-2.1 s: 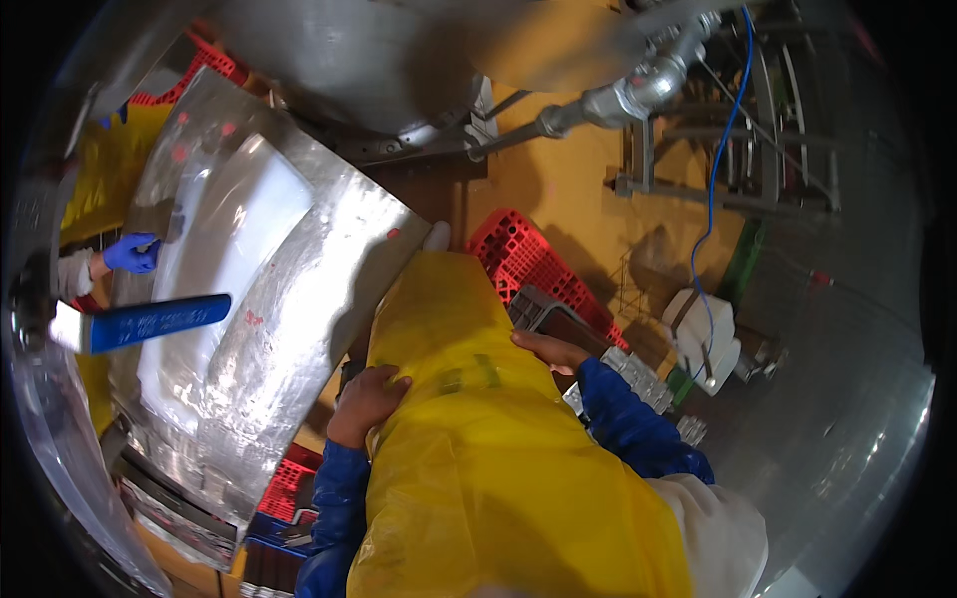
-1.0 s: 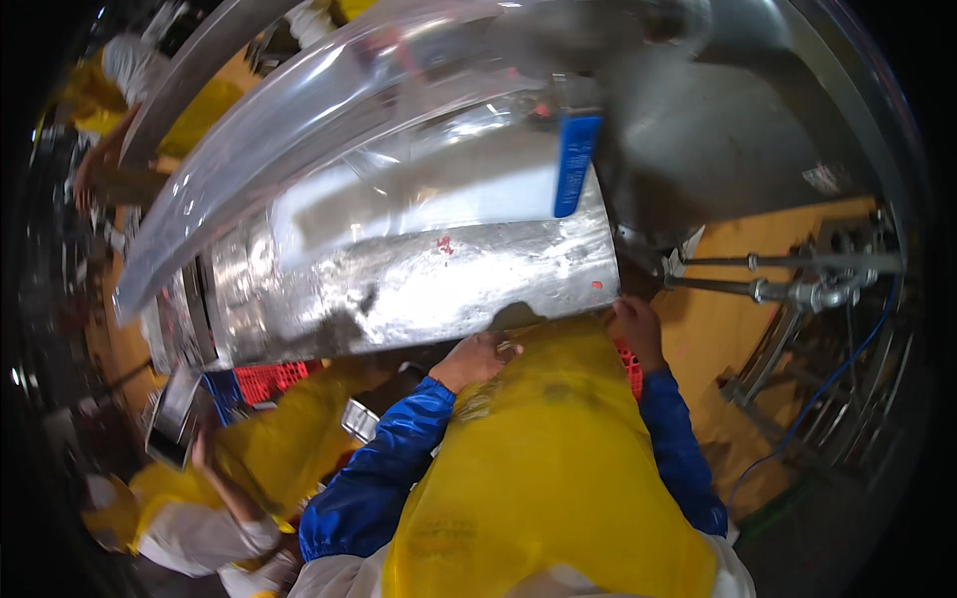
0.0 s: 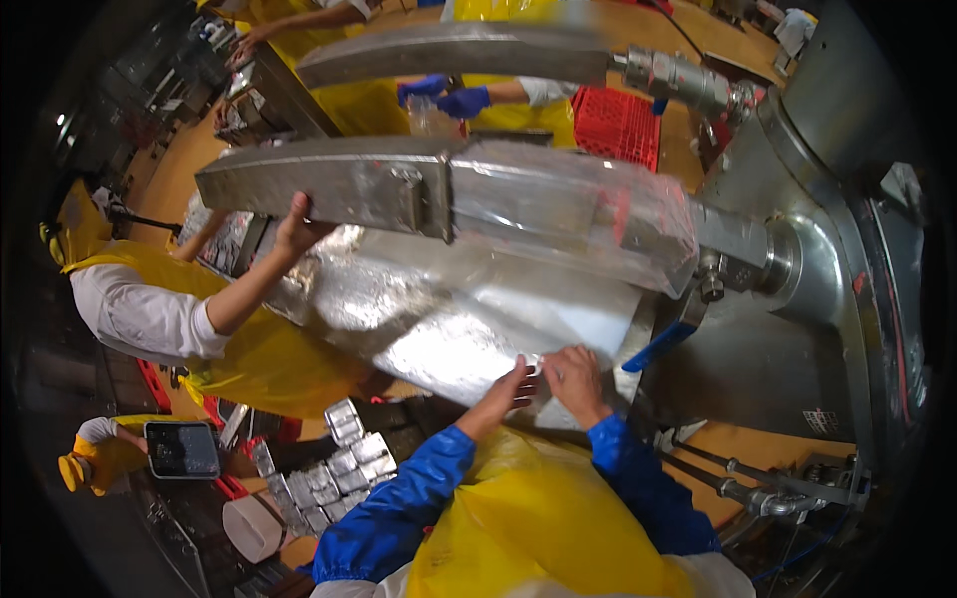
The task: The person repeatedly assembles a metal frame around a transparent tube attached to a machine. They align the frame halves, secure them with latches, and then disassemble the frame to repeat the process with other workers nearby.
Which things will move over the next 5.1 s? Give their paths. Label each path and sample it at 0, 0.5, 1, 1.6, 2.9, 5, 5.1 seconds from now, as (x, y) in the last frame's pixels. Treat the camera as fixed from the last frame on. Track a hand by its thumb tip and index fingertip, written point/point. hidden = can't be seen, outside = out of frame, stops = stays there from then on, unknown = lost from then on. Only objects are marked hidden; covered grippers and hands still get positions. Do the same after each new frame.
blue valve lever handle: (659, 344) (660, 345) (669, 342) (668, 346) (590, 311) (658, 343) (658, 343)
long clear plastic bag: (523, 336) (478, 326) (492, 345) (550, 306) (471, 290) (455, 321) (444, 312)
left hand: (524, 366)/(536, 371) (480, 325)/(475, 347) (482, 331)/(462, 318) (545, 228)/(542, 195) (412, 206)/(397, 192) (430, 329)/(434, 329) (418, 325)/(422, 327)
right hand: (547, 366)/(548, 361) (703, 337)/(683, 309) (670, 322)/(652, 314) (665, 310)/(664, 310) (692, 286)/(668, 279) (455, 340)/(456, 343) (447, 329)/(447, 334)

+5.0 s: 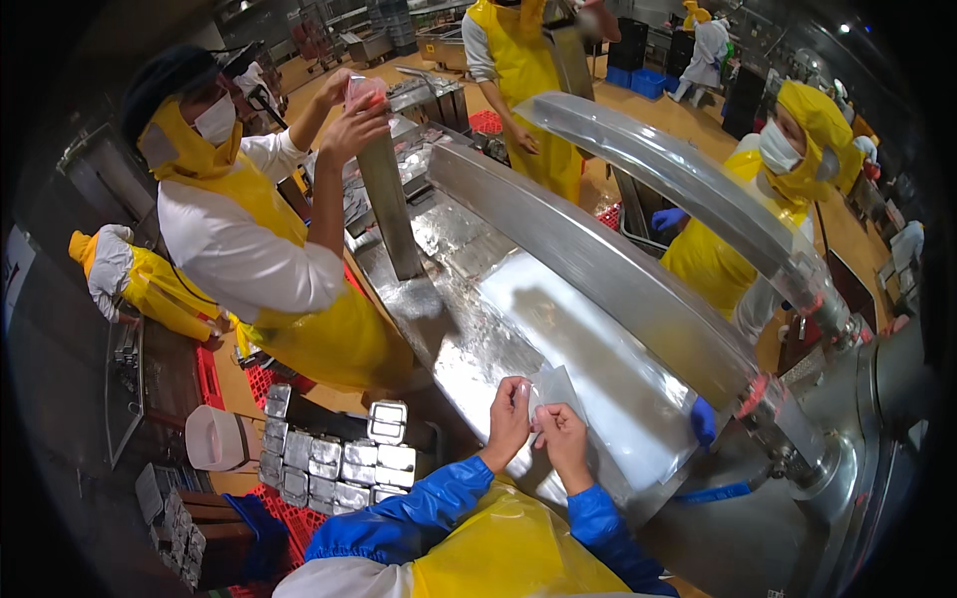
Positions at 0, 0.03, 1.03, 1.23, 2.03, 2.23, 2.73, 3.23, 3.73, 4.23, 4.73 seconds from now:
blue valve lever handle: (715, 493) (715, 493) (715, 493) (715, 493) (730, 477) (736, 481) (721, 487) (725, 493) (728, 492) (730, 496) (731, 501)
long clear plastic bag: (550, 392) (546, 380) (469, 178) (506, 193) (696, 326) (676, 313) (638, 298) (599, 267) (582, 241) (578, 237) (615, 264)
left hand: (530, 389)/(531, 390) (523, 380)/(523, 383) (476, 184)/(473, 184) (559, 243)/(555, 235) (762, 440)/(767, 429) (743, 468)/(774, 436) (703, 377)/(733, 328) (721, 371)/(747, 333) (720, 379)/(751, 334) (723, 385)/(751, 335) (713, 395)/(753, 344)
right hand: (547, 409)/(546, 412) (547, 397)/(544, 401) (519, 179)/(514, 181) (600, 220)/(594, 223) (707, 487)/(692, 468) (721, 477)/(703, 469) (721, 476)/(700, 470) (743, 490)/(722, 481) (750, 501)/(731, 489) (753, 507)/(735, 494) (745, 508)/(725, 499)

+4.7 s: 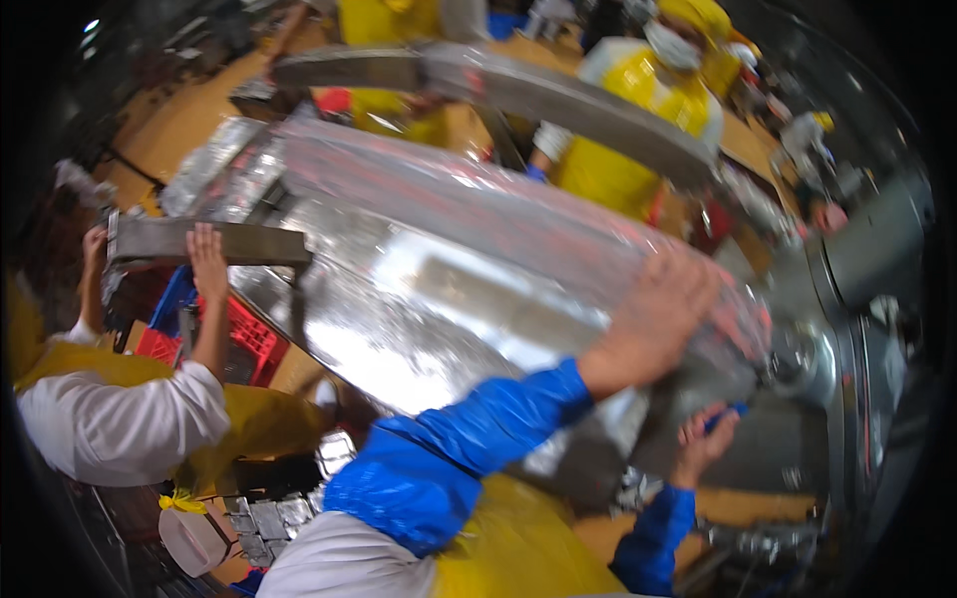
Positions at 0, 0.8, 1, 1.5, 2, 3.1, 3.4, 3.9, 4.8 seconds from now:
long clear plastic bag: (531, 224) (740, 321) stops
long clear plastic bag: hidden (509, 339) (513, 323) (516, 324) (525, 357) (525, 379) (522, 371) (519, 368) (575, 376)
left hand: (680, 332)/(712, 274) (476, 511)/(465, 499) (497, 509)/(485, 496) (512, 477)/(503, 464) (560, 393)/(562, 408) (503, 406)/(497, 402) (496, 397)/(481, 379) (503, 397)/(497, 390) (563, 374)/(554, 378)
right hand: (736, 415)/(712, 413) (596, 393)/(608, 387) (603, 394)/(610, 389) (604, 387)/(605, 387) (560, 429)/(571, 411) (510, 430)/(517, 409) (517, 413)/(519, 403) (538, 410)/(547, 393) (637, 415)/(621, 412)

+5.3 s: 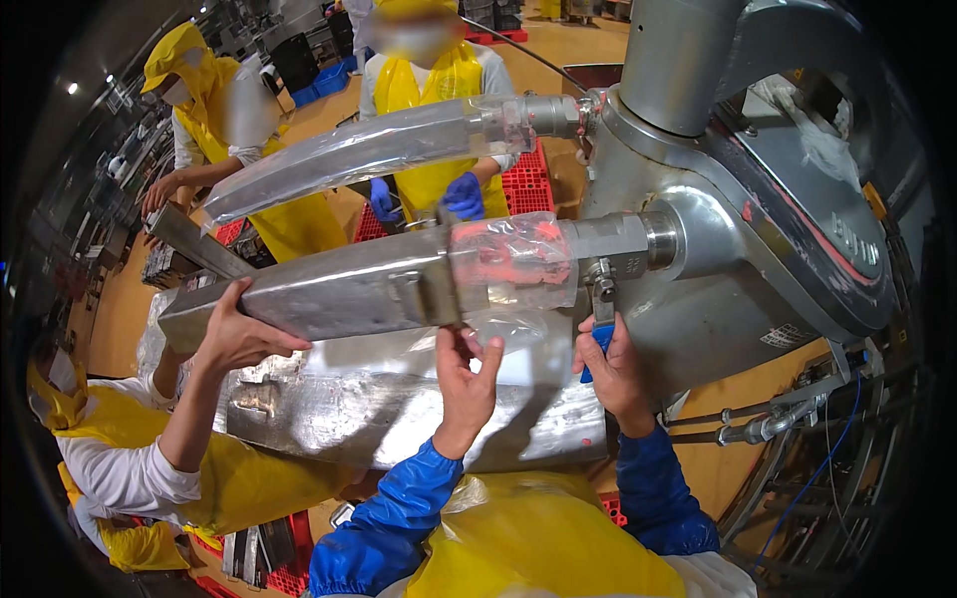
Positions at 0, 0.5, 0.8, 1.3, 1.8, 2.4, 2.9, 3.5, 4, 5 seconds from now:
blue valve lever handle: (597, 350) (575, 354) (535, 353) (513, 346) (634, 320) (579, 358) stops
long clear plastic bag: (505, 336) (511, 338) (463, 352) (397, 382) (395, 391) (428, 393) (433, 403) (259, 374) (236, 316) (359, 284)
left hand: (505, 342)/(477, 331) (510, 345)/(490, 341) (461, 342)/(443, 342) (390, 362)/(363, 342) (404, 379)/(386, 360) (502, 398)/(484, 378) (455, 417)/(447, 405) (214, 372)/(218, 369) (237, 330)/(236, 328) (542, 288)/(534, 285)
right hand: (579, 337)/(584, 327) (573, 333)/(568, 333) (564, 322)/(550, 324) (582, 302)/(558, 301) (613, 315)/(617, 310) (572, 359)/(558, 353) (490, 394)/(492, 397) (261, 326)/(263, 334) (291, 285)/(289, 293) (620, 414)/(610, 416)

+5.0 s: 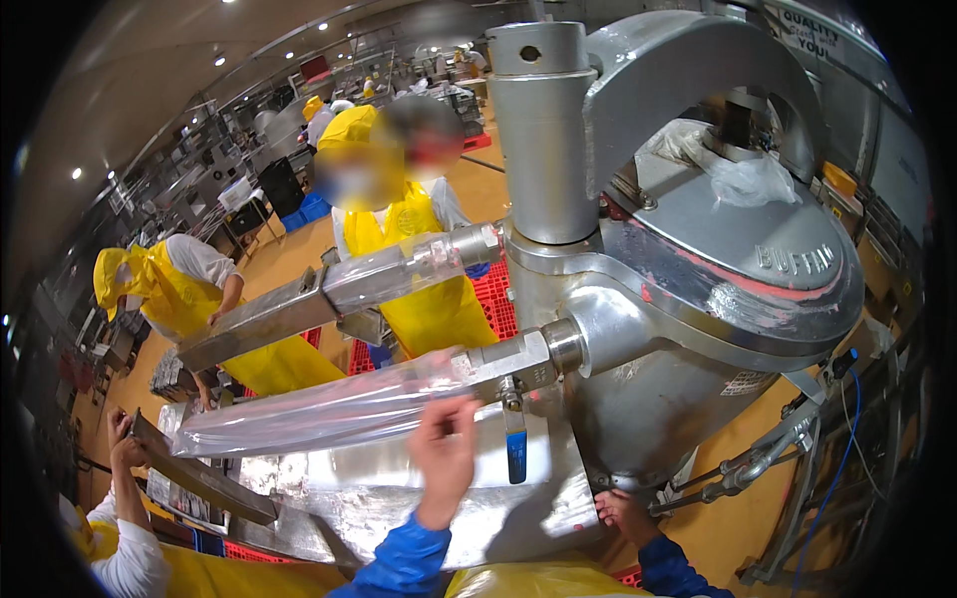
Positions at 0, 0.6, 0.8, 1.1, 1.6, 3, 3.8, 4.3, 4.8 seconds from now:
long clear plastic bag: hidden (408, 471) (420, 465) (408, 463) (410, 465) (404, 498) (367, 517) (365, 520) (397, 504)
left hand: (471, 404)/(465, 403) (429, 562)/(421, 548) (407, 596)/(400, 587) outside (440, 595)/(432, 587) (431, 529)/(429, 539) (398, 539)/(386, 527) (391, 519)/(391, 521) (400, 513)/(404, 515)
right hand: (605, 496)/(596, 499) (518, 495)/(525, 494) (521, 475)/(528, 470) (527, 471)/(532, 465) (531, 465)/(534, 461) (445, 538)/(445, 523) (451, 501)/(447, 486) (462, 506)/(461, 501) (533, 456)/(513, 465)

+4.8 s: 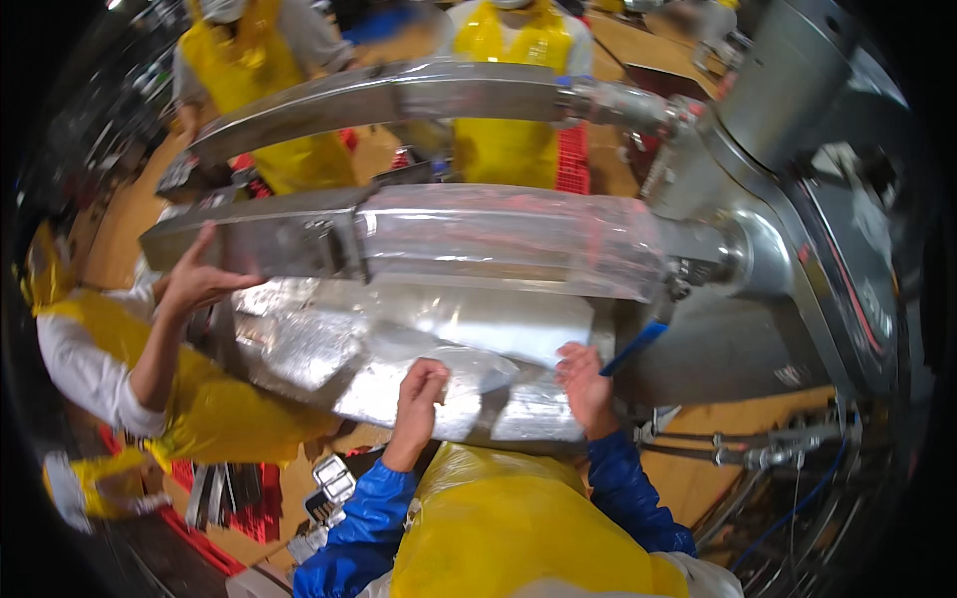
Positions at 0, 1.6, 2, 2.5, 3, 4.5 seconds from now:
blue valve lever handle: (634, 347) (644, 351) (603, 340) (565, 321) (656, 349) (631, 347)
long clear plastic bag: (464, 366) (523, 332) (512, 331) (426, 315) (417, 326) (392, 336)
left hand: (442, 372)/(446, 376) (517, 294)/(513, 275) (509, 273)/(506, 248) (404, 255)/(381, 242) (420, 319)/(393, 293) (387, 369)/(395, 370)
right hand: (595, 349)/(572, 351) (637, 325)/(638, 319) (637, 309)/(622, 310) (660, 293)/(635, 285) (662, 309)/(660, 303) (424, 312)/(425, 317)

